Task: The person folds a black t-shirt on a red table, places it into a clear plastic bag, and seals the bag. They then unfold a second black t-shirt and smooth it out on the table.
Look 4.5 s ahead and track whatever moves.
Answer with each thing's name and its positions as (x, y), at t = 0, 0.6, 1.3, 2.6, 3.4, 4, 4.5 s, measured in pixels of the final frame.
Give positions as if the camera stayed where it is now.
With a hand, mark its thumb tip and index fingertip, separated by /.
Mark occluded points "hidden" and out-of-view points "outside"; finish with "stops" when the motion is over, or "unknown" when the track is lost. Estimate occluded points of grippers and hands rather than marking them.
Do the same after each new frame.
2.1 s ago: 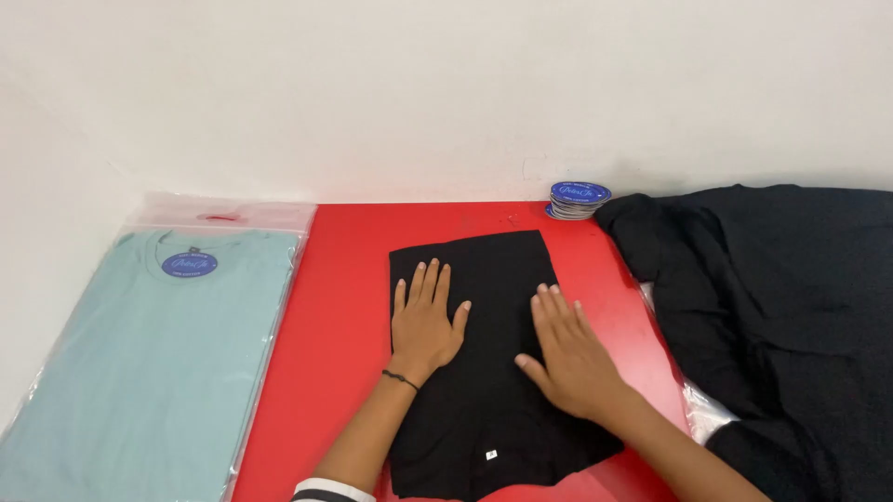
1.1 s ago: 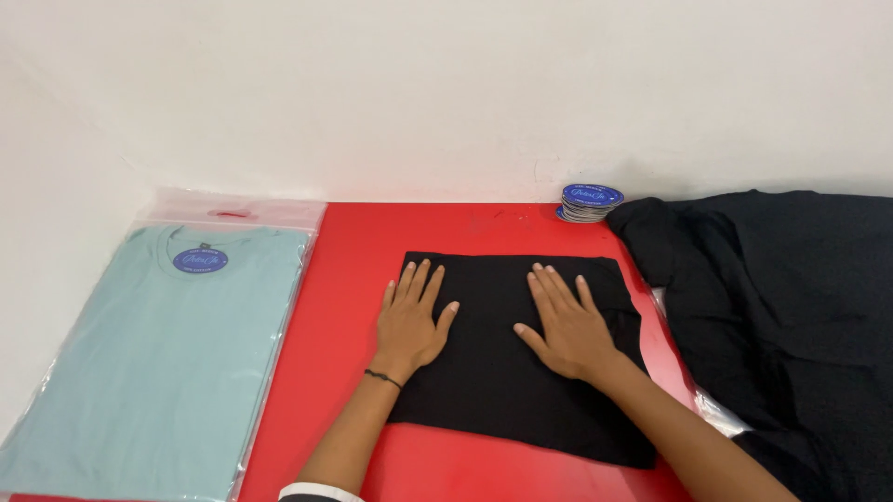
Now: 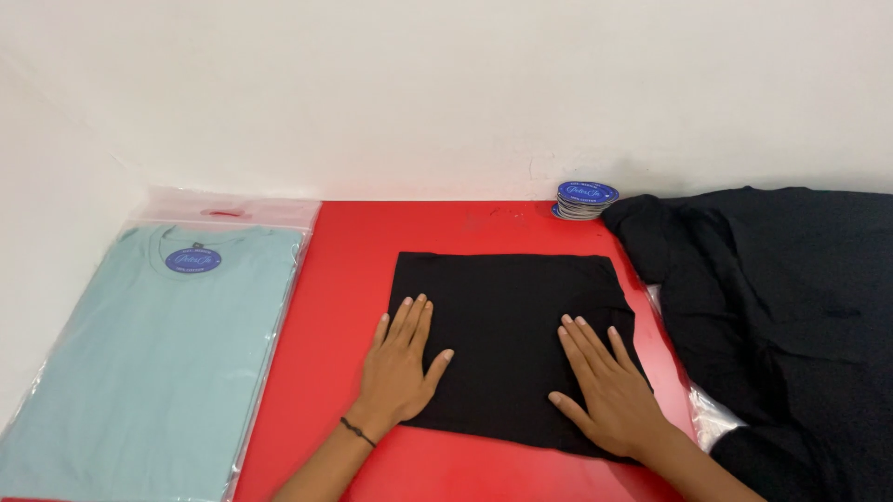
folded black t-shirt: (509, 349) (509, 349) (513, 352) (515, 394) (514, 369) (521, 326) (534, 320)
left hand: (448, 350)/(428, 303) (409, 272)/(419, 237) (413, 271)/(416, 257) (415, 441)/(402, 412) (467, 372)/(452, 319) (452, 314)/(440, 277) (518, 324)/(522, 285)
right hand: (551, 394)/(558, 330) (596, 279)/(625, 250) (586, 275)/(592, 263) (609, 462)/(603, 427) (548, 379)/(561, 314) (561, 335)/(585, 281) (538, 322)/(537, 282)

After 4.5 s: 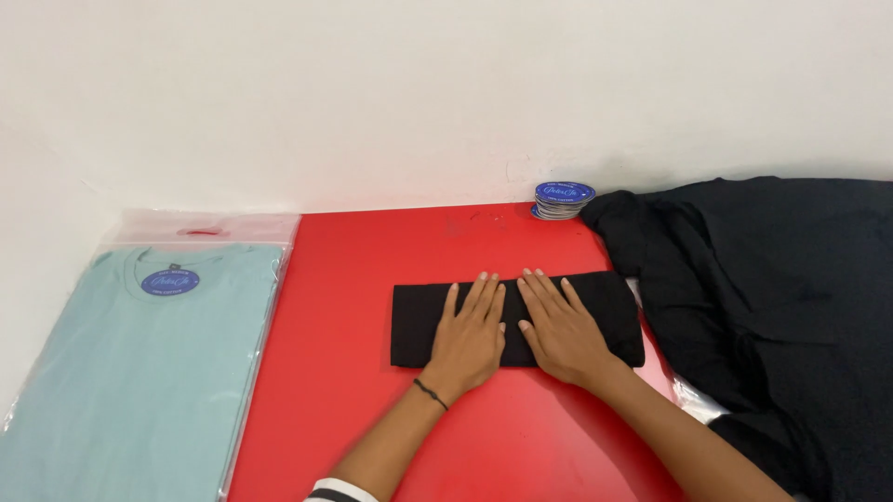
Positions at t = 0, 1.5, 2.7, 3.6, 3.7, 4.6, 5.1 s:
clear plastic zip bag: hidden hidden (733, 397) (742, 390) (732, 379) (518, 397) (493, 351)
pile of unfolded black t-shirts: (774, 323) (774, 323) outside outside outside (825, 324) (825, 324)
left hand: (501, 326)/(504, 287) (469, 325)/(459, 286) (689, 303)/(654, 287) (680, 297)/(667, 256) (668, 299)/(669, 250) (460, 303)/(486, 281) (417, 367)/(424, 342)
right hand: (522, 323)/(519, 283) (617, 327)/(626, 280) (810, 313)/(820, 295) (815, 310)/(821, 299) (813, 310)/(814, 319) (553, 257)/(546, 247) (592, 223)/(602, 227)

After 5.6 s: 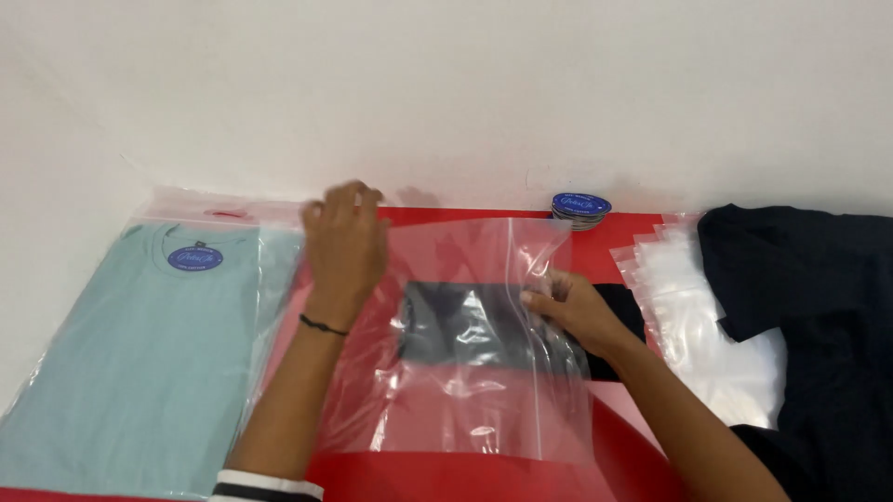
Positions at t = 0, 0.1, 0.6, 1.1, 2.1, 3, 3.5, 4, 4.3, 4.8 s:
folded black t-shirt: (520, 328) (520, 328) (520, 328) (520, 328) (520, 328) (541, 341) (540, 323) (527, 353) (509, 368) (510, 374)
clear plastic zip bag: (426, 337) (425, 351) (414, 349) (423, 353) (369, 322) (255, 343) (258, 345) (304, 342) (323, 351) (323, 351)
left hand: (382, 226)/(378, 200) (450, 269)/(437, 266) (455, 284)/(457, 281) (478, 348)/(464, 276) (386, 307)/(393, 276) (294, 326)/(301, 298) (302, 329)/(304, 301) (349, 329)/(351, 298) (369, 333)/(377, 300) (371, 339)/(379, 306)
right hand: (522, 300)/(544, 307) (512, 299)/(535, 305) (511, 308)/(540, 299) (516, 315)/(528, 298) (534, 275)/(533, 254) (483, 314)/(489, 281) (501, 299)/(491, 281) (477, 330)/(461, 310) (481, 334)/(469, 292) (555, 351)/(550, 325)

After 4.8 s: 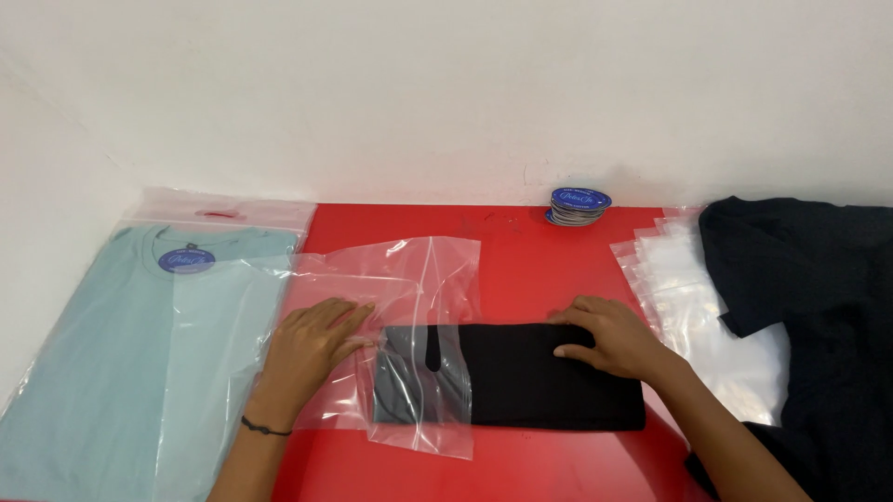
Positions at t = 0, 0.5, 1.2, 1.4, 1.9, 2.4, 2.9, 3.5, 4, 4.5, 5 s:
folded black t-shirt: (509, 375) (474, 353) (546, 363) (565, 377) (518, 369) (478, 337) (435, 339) (511, 359) (464, 348) (492, 352) (465, 350)
clear plastic zip bag: (318, 356) (308, 361) (396, 363) (405, 357) (385, 336) (388, 332) (378, 332) (475, 349) (460, 344) (488, 349) (486, 348)
left hand: (368, 342)/(375, 308) (359, 345)/(361, 312) (442, 348)/(449, 315) (461, 384)/(466, 312) (453, 387)/(457, 319) (456, 423)/(436, 322) (449, 431)/(426, 331) (451, 421)/(420, 329) (449, 422)/(416, 327) (444, 407)/(409, 324) (447, 408)/(408, 322)
right hand: (555, 351)/(549, 324) (518, 316)/(518, 304) (587, 339)/(583, 328) (618, 351)/(614, 346) (559, 345)/(541, 330) (538, 321)/(529, 313) (490, 326)/(489, 326) (572, 356)/(562, 351) (514, 345)/(507, 331) (550, 355)/(558, 337) (523, 352)/(514, 326)

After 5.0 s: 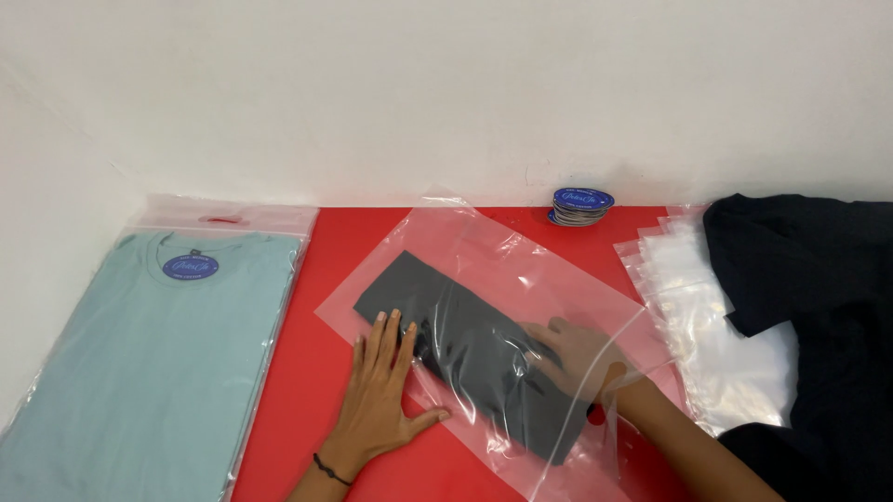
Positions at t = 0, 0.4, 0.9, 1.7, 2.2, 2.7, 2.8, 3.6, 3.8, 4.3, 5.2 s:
folded black t-shirt: (470, 351) (452, 351) (437, 345) (419, 332) (411, 330) (412, 329) (411, 329) (413, 327) (419, 323) stops
clear plastic zip bag: (491, 349) (488, 348) (483, 345) (457, 331) (449, 328) (449, 325) (450, 325) (451, 320) (455, 312) stops
left hand: (453, 410)/(413, 324) (451, 413)/(413, 325) (450, 410)/(416, 324) (434, 388)/(385, 318) (451, 378)/(442, 343) (453, 354)/(451, 346) (450, 354)/(447, 338) (428, 358)/(433, 341) (453, 370)/(449, 368) (460, 377)/(459, 374) (447, 384)/(454, 372)
right hand: (528, 352)/(519, 327) (512, 362)/(517, 310) (504, 356)/(504, 315) (513, 395)/(499, 375) (502, 350)/(499, 342) (506, 323)/(497, 313) (507, 326)/(495, 316) (506, 350)/(501, 338) (587, 278)/(518, 294) (518, 303)/(511, 286) (528, 313)/(504, 310)

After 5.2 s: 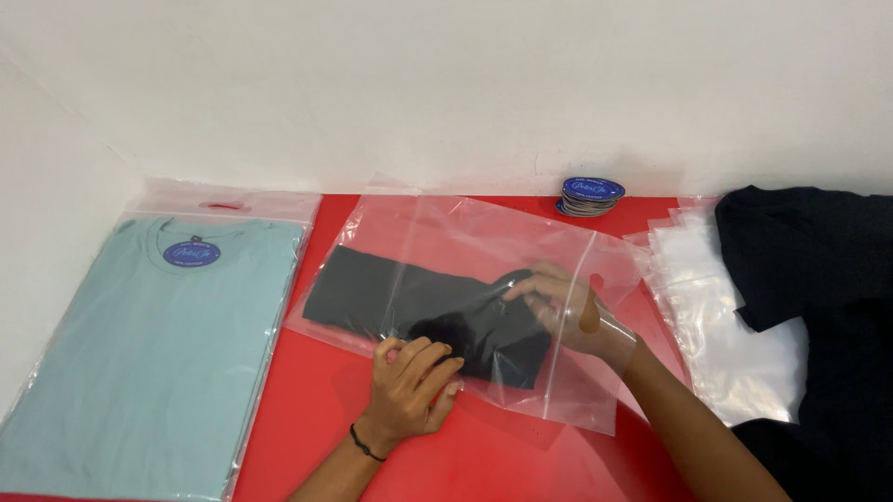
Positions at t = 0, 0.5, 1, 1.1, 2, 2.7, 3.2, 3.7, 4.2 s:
folded black t-shirt: (428, 312) (442, 297) (447, 305) (449, 306) (465, 323) (467, 326) (465, 327) (468, 345) (465, 339)
clear plastic zip bag: (460, 304) (469, 292) (470, 302) (471, 303) (488, 330) (489, 340) (489, 340) (489, 351) (484, 348)
left hand: (452, 377)/(458, 365) (465, 366)/(462, 338) (475, 373)/(464, 352) (476, 375)/(463, 353) (470, 382)/(467, 380) (364, 320)/(346, 300) (375, 324)/(351, 298) (377, 327)/(344, 296) (381, 335)/(352, 299)
right hand: (535, 306)/(510, 302) (534, 268)/(527, 240) (531, 286)/(511, 270) (531, 276)/(513, 258) (524, 305)/(528, 270) (447, 312)/(423, 304) (409, 310)/(415, 266) (405, 364)/(392, 303) (385, 322)/(380, 271)

